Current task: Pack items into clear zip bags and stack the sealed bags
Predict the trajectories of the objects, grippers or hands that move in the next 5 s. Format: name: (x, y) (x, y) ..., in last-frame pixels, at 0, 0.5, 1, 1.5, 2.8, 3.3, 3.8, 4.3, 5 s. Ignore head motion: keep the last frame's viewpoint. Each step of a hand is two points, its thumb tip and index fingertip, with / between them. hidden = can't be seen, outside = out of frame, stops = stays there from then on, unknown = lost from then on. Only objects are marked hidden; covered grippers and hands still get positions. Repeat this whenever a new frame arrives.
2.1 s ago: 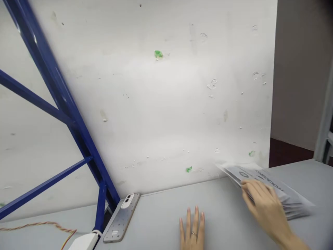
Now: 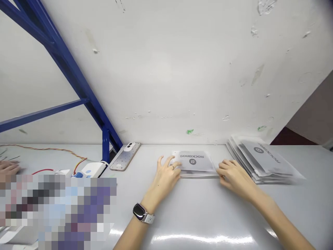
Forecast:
left hand: (179, 174)/(180, 177) (177, 173)/(178, 177) (176, 175)/(178, 179) (174, 176)/(179, 179) (175, 179)/(179, 178) (188, 178)/(188, 180) (186, 174)/(187, 179) (187, 172)/(188, 176) (183, 168)/(185, 172)
right hand: (226, 173)/(225, 180) (231, 174)/(231, 180) (232, 175)/(233, 181) (234, 178)/(234, 183) (232, 180)/(230, 184) (208, 184)/(207, 190) (208, 185)/(203, 186) (207, 184)/(195, 175) (206, 184)/(206, 186)

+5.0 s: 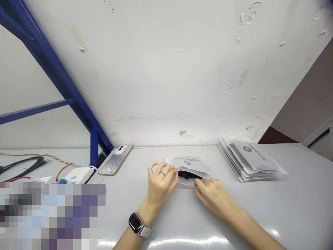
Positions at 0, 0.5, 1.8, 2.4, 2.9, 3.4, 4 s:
frosted Rockbros zip bag: (189, 169) (190, 171) (191, 178) (198, 183) (154, 173) (143, 167) (139, 163)
black fabric balaclava: (188, 174) (190, 173) (191, 177) (202, 182) (208, 168) (208, 168) (200, 172)
left hand: (175, 170)/(177, 174) (177, 171)/(179, 175) (175, 175)/(178, 178) (188, 191)/(190, 170) (150, 166)/(149, 159) (158, 171)/(149, 161) (151, 164)/(147, 153)
right hand: (199, 185)/(198, 187) (201, 181)/(197, 168) (200, 175)/(197, 166) (208, 174)/(207, 161) (217, 164)/(218, 153) (214, 166)/(216, 159) (208, 171)/(203, 159)

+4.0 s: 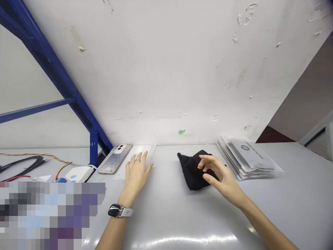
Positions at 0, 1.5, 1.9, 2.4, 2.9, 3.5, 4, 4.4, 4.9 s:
frosted Rockbros zip bag: (253, 156) (253, 156) (253, 156) (253, 156) (253, 156) (252, 156) (179, 165) (178, 163) (174, 165)
black fabric balaclava: (199, 170) (180, 201) (191, 219) (195, 192) (190, 169) (193, 173) stops
left hand: (150, 162)/(146, 152) (163, 176)/(159, 182) (164, 201)/(161, 213) (164, 180)/(166, 180) (164, 181)/(167, 165) (165, 175)/(169, 165) (164, 168)/(167, 152) (165, 166)/(165, 169) (189, 180)/(190, 183)
right hand: (206, 169)/(202, 157) (216, 165)/(217, 168) (217, 188)/(218, 199) (206, 177)/(202, 168) (202, 168)/(200, 156) (240, 155)/(240, 158) (194, 183)/(193, 174) (199, 175)/(200, 180) (195, 180)/(194, 187)

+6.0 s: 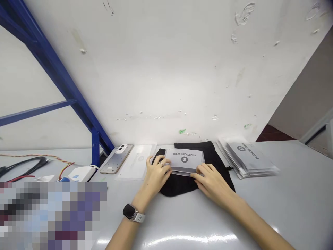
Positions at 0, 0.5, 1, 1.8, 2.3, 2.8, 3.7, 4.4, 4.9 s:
frosted Rockbros zip bag: (185, 161) (188, 168) (183, 173) (135, 162) (135, 163) (131, 165) stops
black fabric balaclava: hidden (191, 169) (194, 172) (204, 163) (203, 164) (191, 167) (184, 173) (199, 153) (203, 190)
left hand: (171, 168)/(171, 173) (192, 183)/(192, 188) (170, 164)/(172, 168) (122, 160)/(120, 156) (145, 158)/(146, 157) (154, 158)/(155, 158) (145, 161)/(147, 163) (146, 154)/(147, 153) (157, 174)/(162, 173)
right hand: (198, 177)/(192, 177) (200, 176)/(196, 175) (205, 169)/(195, 164) (213, 162)/(214, 154) (210, 161)/(214, 164) (203, 162)/(204, 156) (212, 155)/(209, 155) (249, 157)/(250, 158) (244, 171)/(243, 162)

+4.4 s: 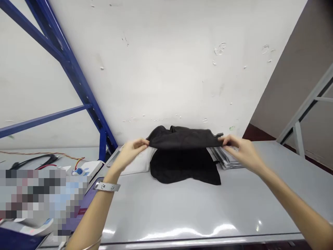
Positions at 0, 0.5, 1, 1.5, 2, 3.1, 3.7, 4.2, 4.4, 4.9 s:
frosted Rockbros zip bag: (232, 151) (232, 151) (225, 144) (179, 157) (172, 156) (177, 156) stops
black fabric balaclava: (185, 138) (188, 163) (187, 167) stops
left hand: (149, 146)/(150, 146) (157, 163)/(161, 163) (168, 156)/(171, 150) (167, 158)/(172, 154) (182, 168)/(184, 164) (159, 164)/(160, 166) (155, 167)/(159, 166) (155, 168)/(159, 167) (157, 167)/(161, 166) (167, 161)/(168, 164)
right hand: (224, 147)/(225, 148) (225, 162)/(225, 155) (232, 152)/(230, 148) (191, 164)/(189, 164) (191, 168)/(190, 173) (198, 163)/(198, 169) (198, 164)/(197, 169) (199, 165)/(197, 170) (198, 165)/(197, 169) (191, 169)/(186, 170)

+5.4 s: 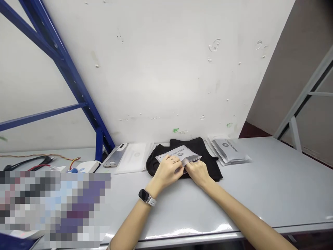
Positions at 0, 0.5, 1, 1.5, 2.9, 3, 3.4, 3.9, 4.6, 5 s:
frosted Rockbros zip bag: (178, 157) (178, 161) (164, 154) (132, 157) stops
black fabric balaclava: (182, 158) (188, 163) (189, 165) (194, 157) (184, 158) (182, 158) (177, 160) (182, 117) (183, 159) (183, 160)
left hand: (183, 165)/(181, 169) (165, 154)/(167, 159) (150, 147)/(152, 149) (121, 155)/(119, 154) (159, 157)/(162, 141) (154, 154)/(154, 139) (145, 154)/(146, 152) (148, 120)/(146, 121) (173, 159)/(175, 153) (178, 168)/(177, 155)
right hand: (189, 164)/(187, 165) (195, 161)/(187, 156) (197, 156)/(195, 154) (202, 154)/(203, 149) (205, 155)/(202, 145) (202, 154)/(199, 143) (203, 149)/(202, 149) (220, 110)/(223, 108) (193, 163)/(190, 153) (191, 162)/(188, 152)

